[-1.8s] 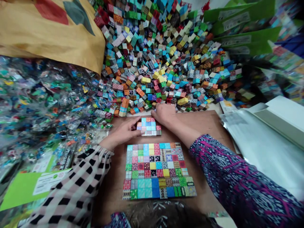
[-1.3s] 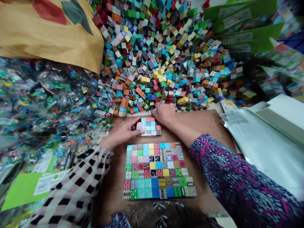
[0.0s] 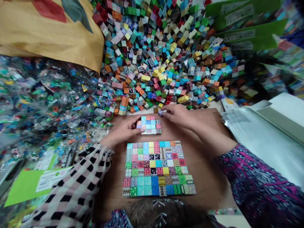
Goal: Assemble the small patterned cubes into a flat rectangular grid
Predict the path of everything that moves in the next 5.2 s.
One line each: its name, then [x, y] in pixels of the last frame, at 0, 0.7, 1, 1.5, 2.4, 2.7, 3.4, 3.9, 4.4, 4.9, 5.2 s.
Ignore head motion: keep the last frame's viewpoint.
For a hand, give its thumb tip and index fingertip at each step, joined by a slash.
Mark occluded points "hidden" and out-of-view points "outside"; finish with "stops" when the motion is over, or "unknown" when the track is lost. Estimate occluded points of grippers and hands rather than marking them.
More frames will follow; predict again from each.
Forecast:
purple patterned cube: [161, 113] [157, 118] [157, 118] hidden hidden hidden hidden hidden hidden [157, 119] [158, 120]
orange-ended strip of cubes: [123, 106] [123, 106] [123, 106] [123, 106] [123, 106] [123, 102] [131, 111] [160, 121] [164, 122] [163, 125] [163, 125]
left hand: [141, 130]/[142, 115] [141, 132]/[143, 115] [142, 132]/[142, 114] [142, 135]/[145, 115] [134, 118]/[134, 114] [125, 104]/[122, 104] [134, 110]/[131, 111] [152, 122]/[154, 119] [142, 134]/[145, 117] stops
right hand: [162, 114]/[158, 113] [159, 118]/[156, 120] [158, 119]/[153, 117] [152, 136]/[148, 117] [152, 136]/[151, 113] [152, 135]/[152, 114] [153, 133]/[153, 111] [157, 122]/[159, 116] [160, 132]/[158, 118] [161, 138]/[157, 123] [160, 138]/[157, 119]

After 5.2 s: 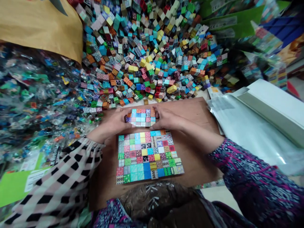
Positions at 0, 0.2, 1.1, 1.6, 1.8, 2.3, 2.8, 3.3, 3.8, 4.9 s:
small rectangular slab of patterned cubes: [140, 117] [140, 118] [140, 115] [148, 112] stops
red and white cluster of cubes: hidden hidden hidden [158, 94] [158, 94] [159, 95] [166, 101] [169, 105] [176, 105] [179, 120]
left hand: [133, 126]/[135, 110] [133, 126]/[135, 110] [133, 125]/[135, 109] [133, 122]/[133, 107] [138, 109]/[139, 102] [160, 100]/[160, 97] [163, 109]/[164, 108] [164, 114]/[166, 107] [165, 113]/[174, 101] [169, 119]/[173, 122]
right hand: [151, 129]/[147, 111] [149, 129]/[145, 112] [148, 129]/[146, 115] [158, 104]/[159, 96] [159, 101]/[161, 95] [157, 98]/[158, 96] unknown

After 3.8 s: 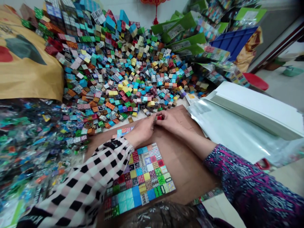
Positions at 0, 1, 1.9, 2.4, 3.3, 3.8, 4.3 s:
small rectangular slab of patterned cubes: [123, 132] [123, 132] [123, 132] [123, 132] [123, 132] [123, 132] [133, 138]
red and white cluster of cubes: [159, 118] [165, 132] [165, 135] [166, 138] [166, 137] [150, 130] [146, 134]
left hand: [150, 128]/[157, 115] [156, 133]/[160, 135] [158, 140]/[164, 135] [141, 125]/[146, 121] [137, 141]/[138, 128] [137, 141]/[142, 130] [137, 141]/[141, 129]
right hand: [154, 122]/[155, 119] [165, 137]/[161, 129] [166, 141]/[160, 129] [163, 124]/[161, 126] [164, 140]/[161, 133] [149, 131]/[147, 128] [145, 134]/[143, 129]

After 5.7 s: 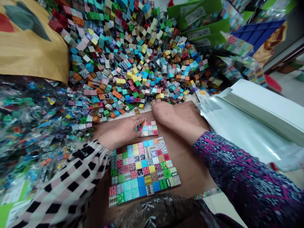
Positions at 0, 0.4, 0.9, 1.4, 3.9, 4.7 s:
short row of grey and beige cubes: hidden [149, 100] [147, 108] [147, 117] [150, 120] [150, 120]
left hand: [141, 132]/[147, 122] [142, 133]/[146, 124] [144, 133]/[150, 120] [142, 132]/[148, 119] [115, 123]/[118, 116] [112, 130]/[116, 125]
right hand: [144, 111]/[146, 105] [148, 106]/[148, 102] [149, 111]/[148, 112] [152, 120]/[142, 121] [169, 122]/[167, 121] [168, 120]/[168, 119]

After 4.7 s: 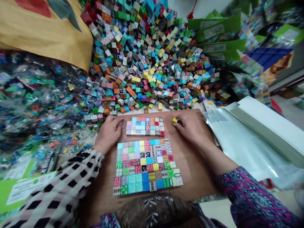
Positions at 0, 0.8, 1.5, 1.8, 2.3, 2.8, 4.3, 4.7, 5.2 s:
yellow cube: [175, 120] [166, 114] stops
black cube with white markings: [179, 122] [170, 114] stops
brown cube: [146, 111] [146, 111] [146, 110] [145, 109] [131, 112] [130, 117] hidden hidden hidden
left hand: [120, 124]/[124, 119] [120, 122]/[122, 120] [141, 111]/[140, 108] [143, 110]/[142, 108] [127, 114]/[123, 117] [129, 120]/[126, 118] [130, 133]/[133, 118] [131, 135]/[134, 117] [131, 135]/[135, 115]
right hand: [175, 123]/[174, 121] [165, 116]/[164, 113] [165, 115]/[163, 111] [165, 115]/[163, 111] [165, 115]/[163, 112] [165, 115]/[163, 112] [153, 137]/[152, 122] [155, 136]/[153, 122] [159, 131]/[156, 114]

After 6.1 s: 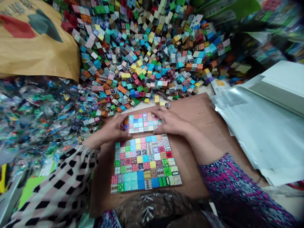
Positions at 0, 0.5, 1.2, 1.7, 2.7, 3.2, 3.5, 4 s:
small rectangular slab of patterned cubes: [142, 122] [142, 122] [137, 152] [136, 155] [136, 159] [146, 156] [149, 155] [149, 155]
left hand: [131, 135]/[132, 114] [130, 134]/[132, 115] [119, 170]/[121, 146] [118, 164]/[123, 147] [112, 160]/[119, 146] [134, 155]/[140, 141] [146, 154]/[153, 143] [148, 153]/[153, 142]
right hand: [154, 133]/[149, 116] [154, 131]/[147, 114] [149, 165]/[143, 145] [152, 165]/[142, 145] [150, 171]/[150, 145] [162, 193]/[156, 160] [159, 185]/[151, 167] [150, 190]/[149, 161]

